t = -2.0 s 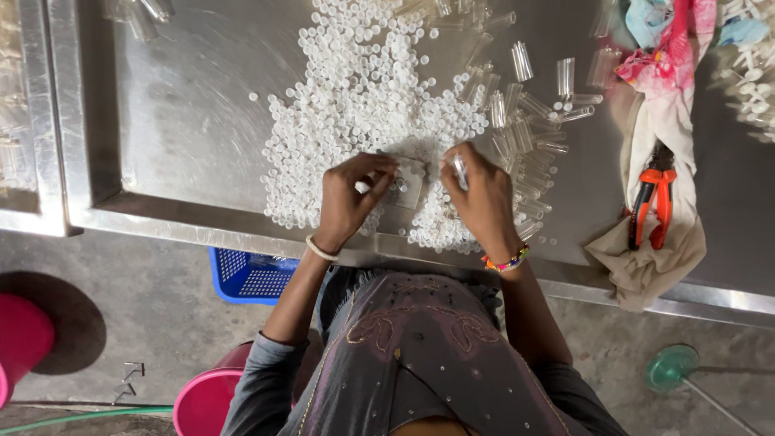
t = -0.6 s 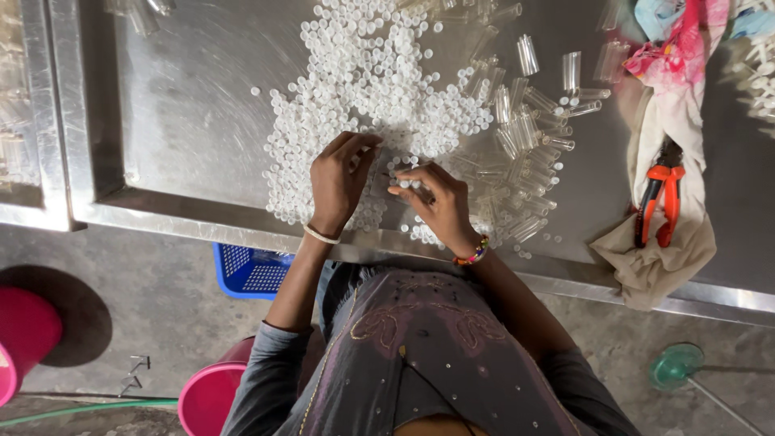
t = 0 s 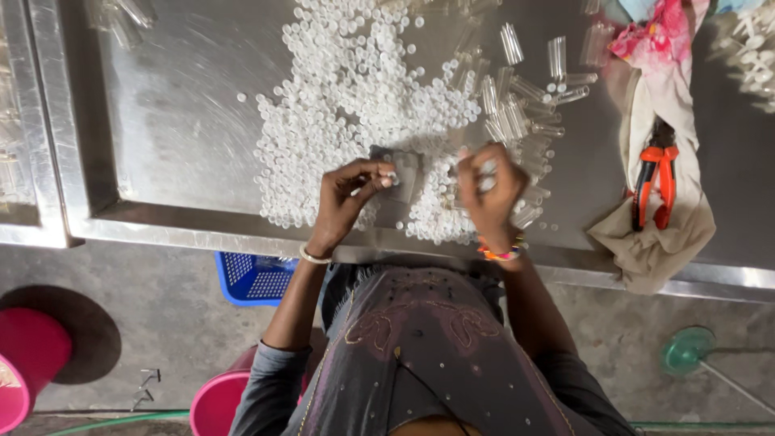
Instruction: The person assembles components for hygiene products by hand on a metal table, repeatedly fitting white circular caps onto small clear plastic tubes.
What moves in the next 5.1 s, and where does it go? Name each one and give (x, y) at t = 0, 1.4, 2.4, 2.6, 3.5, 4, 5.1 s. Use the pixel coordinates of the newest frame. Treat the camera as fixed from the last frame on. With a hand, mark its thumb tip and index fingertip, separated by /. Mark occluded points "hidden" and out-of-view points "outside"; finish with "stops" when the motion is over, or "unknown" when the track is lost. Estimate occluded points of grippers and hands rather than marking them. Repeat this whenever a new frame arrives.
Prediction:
handful of white caps: (486, 179) (442, 188) (407, 200) (408, 199) (424, 197) (434, 196) (457, 161)
left hand: (386, 180)/(389, 165) (374, 140)/(374, 133) (387, 184)/(383, 176) (383, 173)/(382, 165) (391, 166)/(395, 156) (402, 180)/(399, 164) (395, 162)/(396, 153)
right hand: (465, 149)/(468, 157) (418, 176)/(420, 170) (399, 188)/(399, 179) (391, 187)/(403, 187) (415, 65)/(409, 25) (412, 183)/(415, 170) (461, 87)/(467, 67)

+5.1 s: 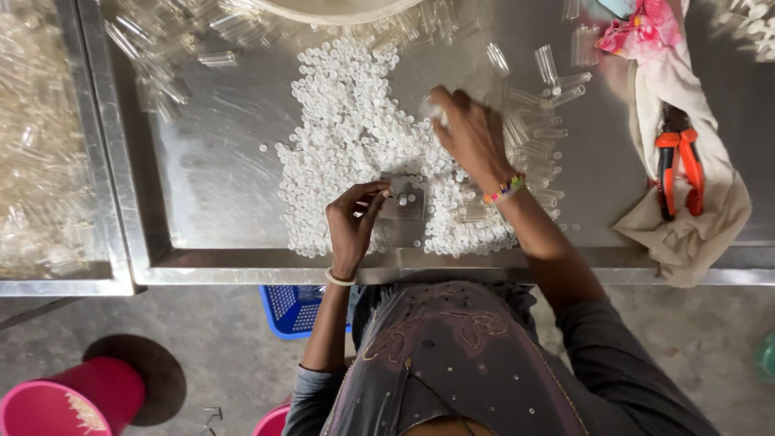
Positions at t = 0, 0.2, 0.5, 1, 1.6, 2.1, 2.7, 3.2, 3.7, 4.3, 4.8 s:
handful of white caps: (443, 184) (446, 178) (430, 223) (419, 218) (431, 214) (442, 210) (412, 217) (422, 215) (433, 213) (412, 229) (429, 207)
left hand: (386, 192)/(386, 184) (392, 198)/(392, 184) (396, 210)/(392, 198) (370, 187)/(359, 164) (373, 189)/(374, 182) (394, 209)/(392, 196) (363, 181)/(361, 162) (380, 194)/(376, 185) (388, 200)/(390, 190) (380, 186)/(383, 174) (373, 179)/(371, 174)
right hand: (442, 116)/(444, 98) (424, 173)/(424, 150) (404, 217)/(409, 201) (395, 209)/(405, 207) (429, 110)/(402, 104) (414, 206)/(419, 194) (394, 210)/(399, 203) (479, 124)/(484, 99) (412, 205)/(414, 193) (394, 213)/(398, 209) (491, 116)/(471, 108)

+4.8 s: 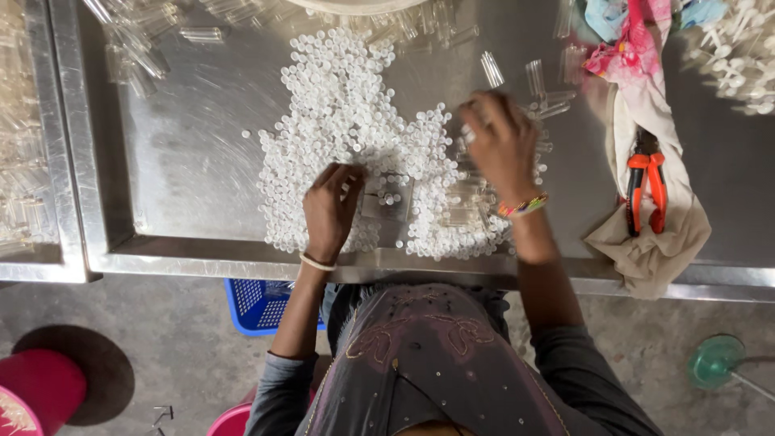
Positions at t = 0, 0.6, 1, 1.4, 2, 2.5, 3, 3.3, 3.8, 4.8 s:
handful of white caps: (418, 206) (438, 182) (409, 213) (406, 224) (413, 223) (405, 209) (416, 209) (422, 209) (434, 209) (435, 212)
left hand: (363, 175)/(361, 169) (381, 208)/(384, 202) (384, 206)/(378, 185) (379, 202)/(383, 183) (382, 206)/(382, 182) (380, 201)/(381, 179) (352, 194)/(344, 170) (347, 187)/(346, 183) (383, 202)/(388, 193) (386, 209)/(386, 194)
right hand: (482, 121)/(464, 111) (416, 177)/(419, 165) (389, 209)/(385, 200) (388, 208)/(389, 207) (389, 210)/(392, 204) (382, 203)/(391, 193) outside (420, 128)/(414, 116) (407, 203)/(409, 188) (409, 205)/(415, 193)

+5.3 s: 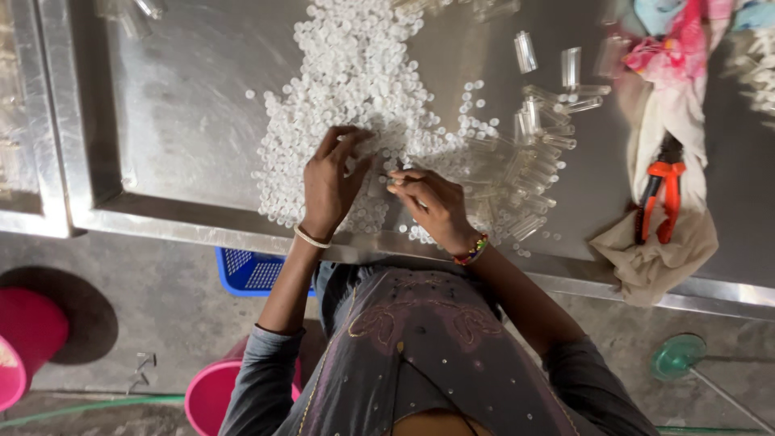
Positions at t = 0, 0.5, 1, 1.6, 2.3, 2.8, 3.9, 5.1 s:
clear plastic tube: (524, 52) (524, 52) (524, 52) (524, 52) (524, 52) (496, 45) (421, 173) hidden
handful of white caps: (426, 191) (415, 188) (428, 188) (444, 188) hidden hidden (437, 189) hidden
left hand: (374, 162)/(372, 140) (373, 147)/(374, 138) (368, 148)/(369, 142) (394, 184)/(396, 172) (383, 157)/(383, 149) (375, 154)/(373, 151) (402, 179)/(399, 164) (161, 174)/(130, 170)
right hand: (391, 190)/(401, 186) (394, 185)/(402, 175) (410, 173)/(416, 148) (415, 179)/(425, 163) (393, 188)/(398, 171) (478, 72)/(482, 64) (414, 177)/(424, 173) (431, 150)/(417, 137)

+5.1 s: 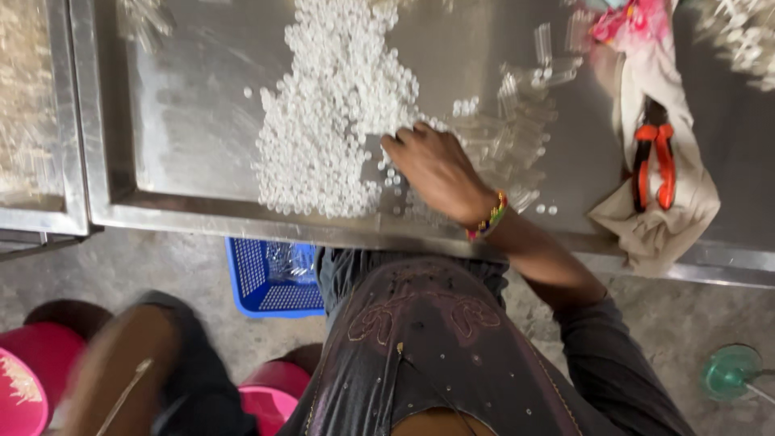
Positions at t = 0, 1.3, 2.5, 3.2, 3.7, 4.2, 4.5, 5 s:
handful of white caps: hidden (448, 118) hidden hidden hidden (419, 192) (453, 102) (467, 181)
left hand: (150, 170)/(121, 164) (203, 231)/(156, 212) (315, 199)/(286, 166) (390, 177)/(393, 168) (404, 186)/(400, 168) (387, 165)/(379, 148) (382, 171)/(380, 168) (398, 194)/(399, 184)
right hand: (407, 153)/(393, 141) (411, 120)/(435, 122) (472, 112)/(476, 94) (428, 169)/(442, 174) (411, 180)/(420, 182) (399, 187)/(404, 180) (436, 107)/(441, 104) (436, 173)/(448, 176)

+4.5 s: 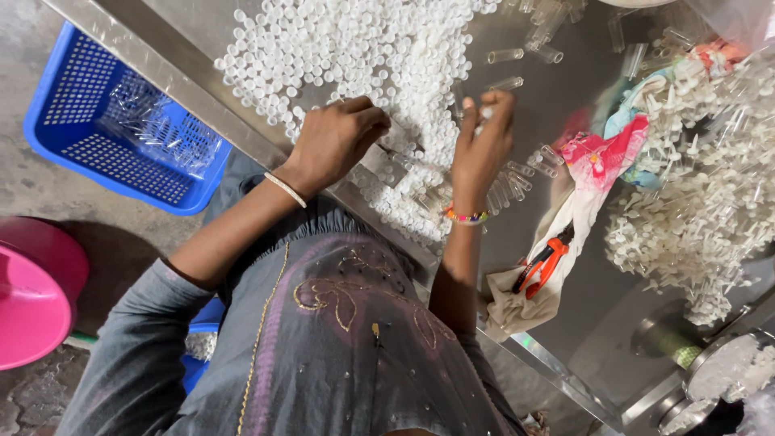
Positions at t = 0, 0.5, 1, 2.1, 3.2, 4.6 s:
handful of white caps: (484, 115) (458, 197) hidden (472, 153) (424, 173) (412, 178)
left hand: (384, 129)/(381, 123) (396, 168)/(405, 160) (379, 137)/(391, 118) (397, 168)/(407, 165) (389, 171)/(404, 145) (377, 110)/(386, 105)
right hand: (466, 106)/(473, 108) (434, 169)/(442, 179) (388, 168)/(396, 150) (450, 140)/(454, 137) (393, 175)/(411, 152) (398, 159)/(412, 163)

